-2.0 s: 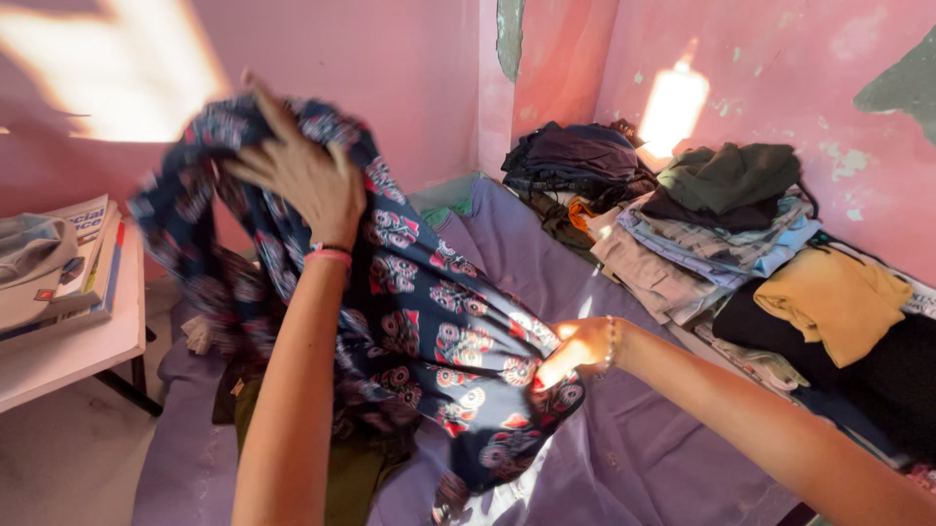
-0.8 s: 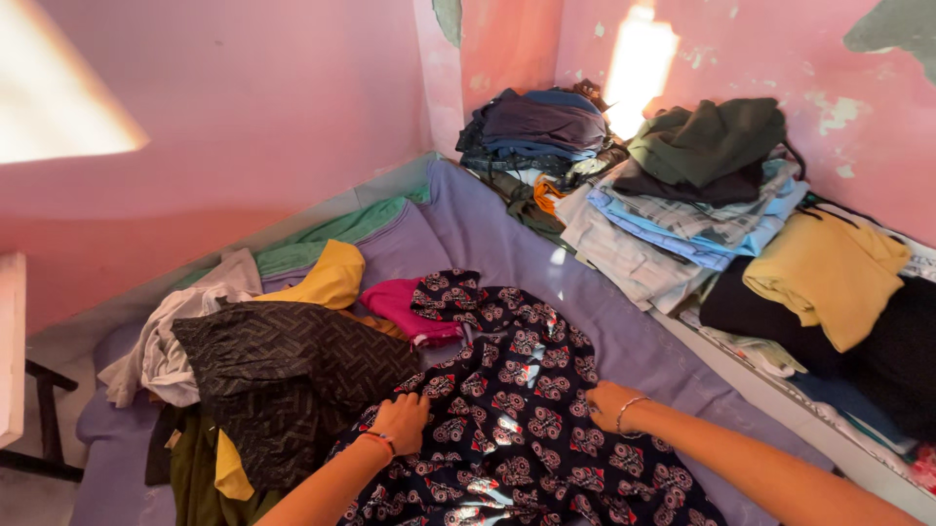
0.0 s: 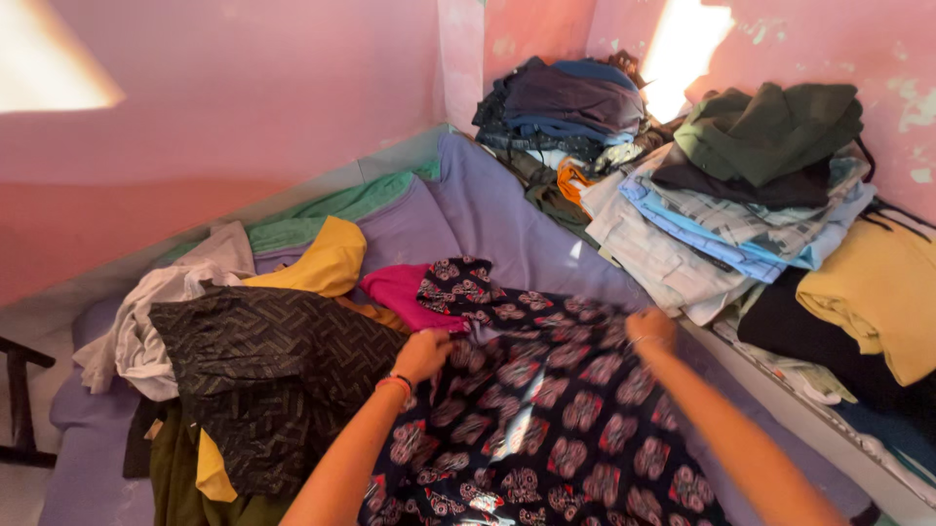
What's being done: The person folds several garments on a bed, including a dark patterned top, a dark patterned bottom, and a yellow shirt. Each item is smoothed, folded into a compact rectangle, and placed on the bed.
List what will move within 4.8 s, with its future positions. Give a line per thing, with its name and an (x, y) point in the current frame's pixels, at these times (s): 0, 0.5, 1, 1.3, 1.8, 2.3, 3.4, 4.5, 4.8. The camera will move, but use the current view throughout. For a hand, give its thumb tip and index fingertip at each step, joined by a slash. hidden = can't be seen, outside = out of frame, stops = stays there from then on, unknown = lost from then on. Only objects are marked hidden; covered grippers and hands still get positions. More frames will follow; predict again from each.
navy top with red and white print: (534, 416) (534, 409) (503, 425) (496, 428) (496, 437) (499, 446) (486, 430) (491, 424) (485, 408)
left hand: (453, 343)/(449, 341) (455, 339)/(462, 311) (380, 341)/(374, 337) (400, 386)/(399, 351) (418, 522)/(414, 500) outside (388, 516)/(385, 485) (485, 505)/(490, 490) (543, 457)/(532, 433)
right hand: (636, 313)/(639, 314) (615, 364)/(622, 327) (587, 493)/(553, 448) (621, 493)/(581, 454) outside outside (621, 502)/(613, 452) (684, 434)/(680, 428) (670, 474)/(674, 435)

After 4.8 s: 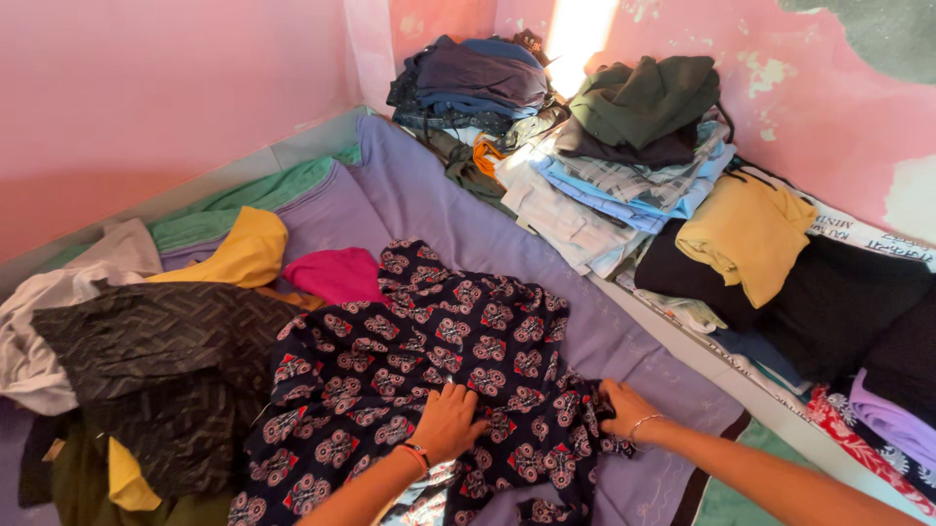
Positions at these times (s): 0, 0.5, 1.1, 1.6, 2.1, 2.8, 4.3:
left hand: (483, 423)/(472, 403) (502, 398)/(484, 404) (603, 500)/(573, 466) (460, 388)/(467, 392) (458, 423)/(438, 390) (432, 419)/(397, 431) (331, 318)/(322, 306)
right hand: (601, 424)/(603, 390) (640, 405)/(652, 409) (639, 411)/(633, 391) (632, 429)/(616, 396) (634, 433)/(619, 408) (619, 423)/(616, 414) (520, 357)/(518, 352)

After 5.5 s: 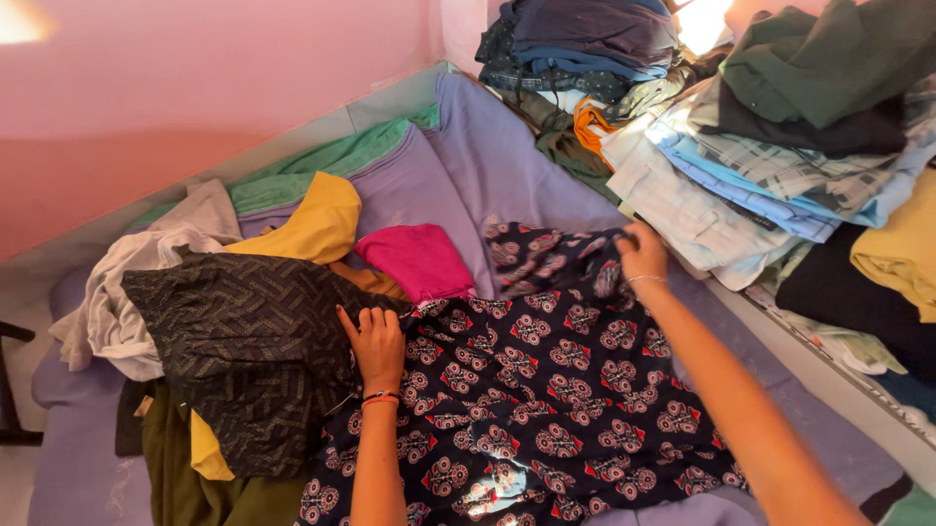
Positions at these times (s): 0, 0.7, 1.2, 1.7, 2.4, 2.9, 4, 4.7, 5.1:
navy top with red and white print: (526, 402) (547, 437) (544, 459) (532, 456) (533, 454) (524, 433) (539, 446) stops
left hand: (388, 323)/(387, 327) (392, 426)/(399, 415) (381, 456)/(393, 444) (388, 501)/(387, 484) (329, 405)/(321, 424) (587, 333)/(571, 333) (524, 377)/(512, 373) (494, 419)/(494, 397) (553, 443)/(568, 428)
right hand: (617, 240)/(622, 235) (701, 417)/(705, 404) (642, 423)/(609, 400) (681, 454)/(660, 448) (643, 377)/(617, 335) (662, 383)/(660, 371) (662, 412)/(653, 384) (685, 415)/(685, 404) (676, 390)/(682, 383)

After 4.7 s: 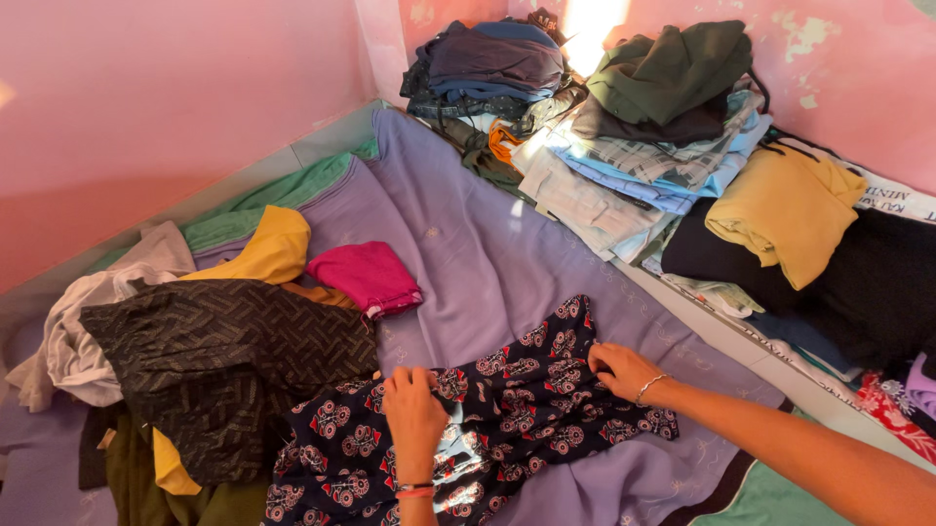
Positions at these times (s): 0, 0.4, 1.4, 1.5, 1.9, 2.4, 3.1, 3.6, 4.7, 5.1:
navy top with red and white print: (475, 421) (477, 422) (475, 428) (471, 429) (472, 427) (469, 430) (477, 439) (496, 431) stops
left hand: (434, 395)/(432, 376) (486, 408)/(496, 392) (456, 525)/(444, 487) (461, 474)/(433, 446) (447, 449)/(429, 443) (427, 430)/(410, 400) (346, 430)/(318, 419) (319, 435)/(301, 441) (332, 420)/(340, 424) (350, 439)/(333, 409)
right hand: (599, 375)/(598, 365) (593, 356)/(596, 350) (609, 429)/(604, 430) (599, 422)/(598, 423) (591, 414)/(593, 416) (585, 429)/(583, 417) (553, 451)/(544, 444) (373, 435)/(372, 411) (370, 460)/(372, 420) (370, 463)/(370, 421)

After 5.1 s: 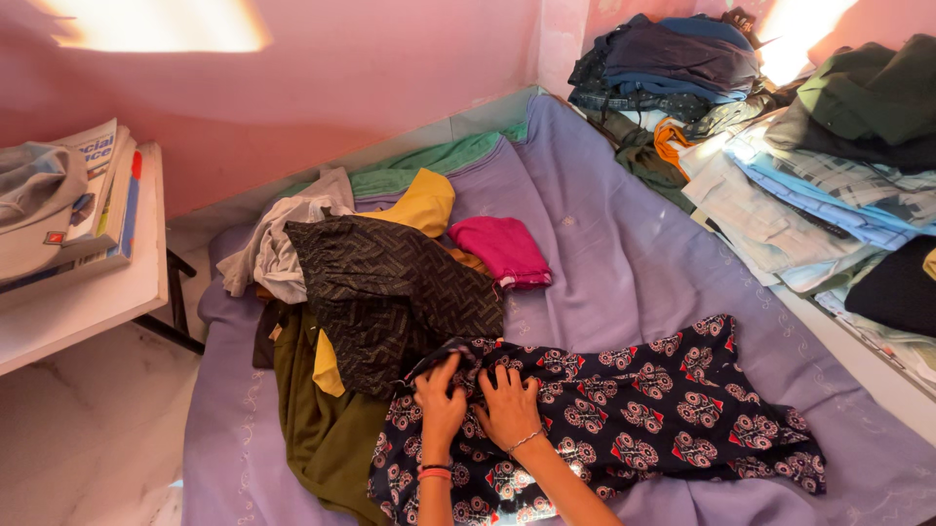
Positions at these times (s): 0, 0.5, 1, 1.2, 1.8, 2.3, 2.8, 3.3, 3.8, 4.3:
navy top with red and white print: (600, 416) (597, 415) (600, 414) (599, 414) (603, 416) (601, 413) (604, 415) (599, 417) (622, 412) (645, 407)
left hand: (461, 383)/(452, 353) (451, 392)/(439, 362) (400, 369)/(394, 363) (313, 415)/(296, 404) (428, 401)/(385, 412) (394, 385)/(396, 398) (419, 408)/(390, 421) (439, 407)/(428, 395) (493, 391)/(484, 354) (647, 400)/(639, 379)
right hand: (476, 408)/(483, 371) (475, 406)/(482, 373) (478, 402)/(484, 371) (482, 399)/(490, 373) (442, 420)/(438, 380) (501, 380)/(486, 377) (462, 404)/(457, 375) (464, 386)/(472, 359) (504, 362)/(479, 374) (635, 358)/(628, 357)

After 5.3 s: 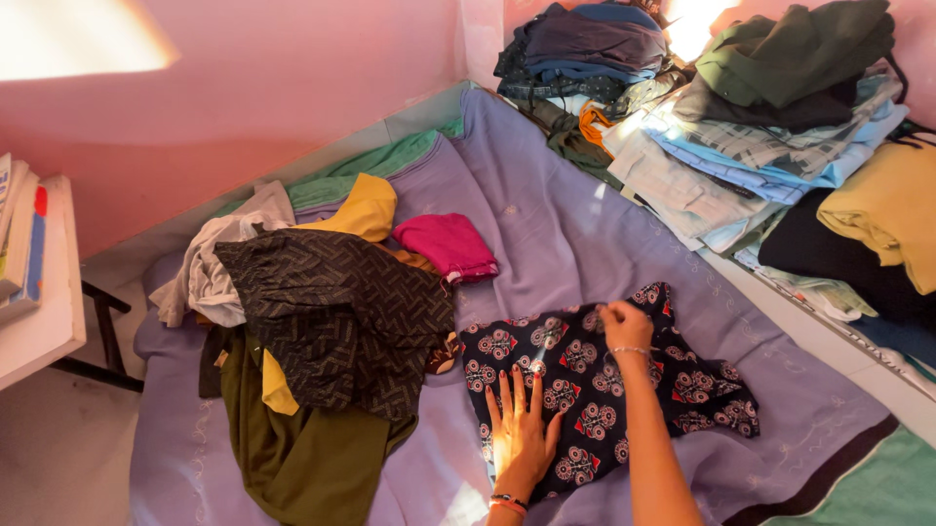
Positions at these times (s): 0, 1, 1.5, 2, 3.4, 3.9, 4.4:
navy top with red and white print: (603, 387) (603, 389) (586, 387) (572, 383) (518, 392) (510, 405) (509, 396)
left hand: (560, 414)/(533, 372) (497, 398)/(495, 382) (469, 400)/(444, 383) (571, 388)/(546, 350) (482, 356)/(511, 346) (486, 402)/(473, 365) (467, 388)/(451, 352)
right hand: (601, 309)/(606, 311) (561, 350)/(566, 327) (531, 376)/(544, 346) (686, 365)/(711, 366) (510, 384)/(511, 320) (529, 367)/(524, 355) (528, 374)/(535, 356)

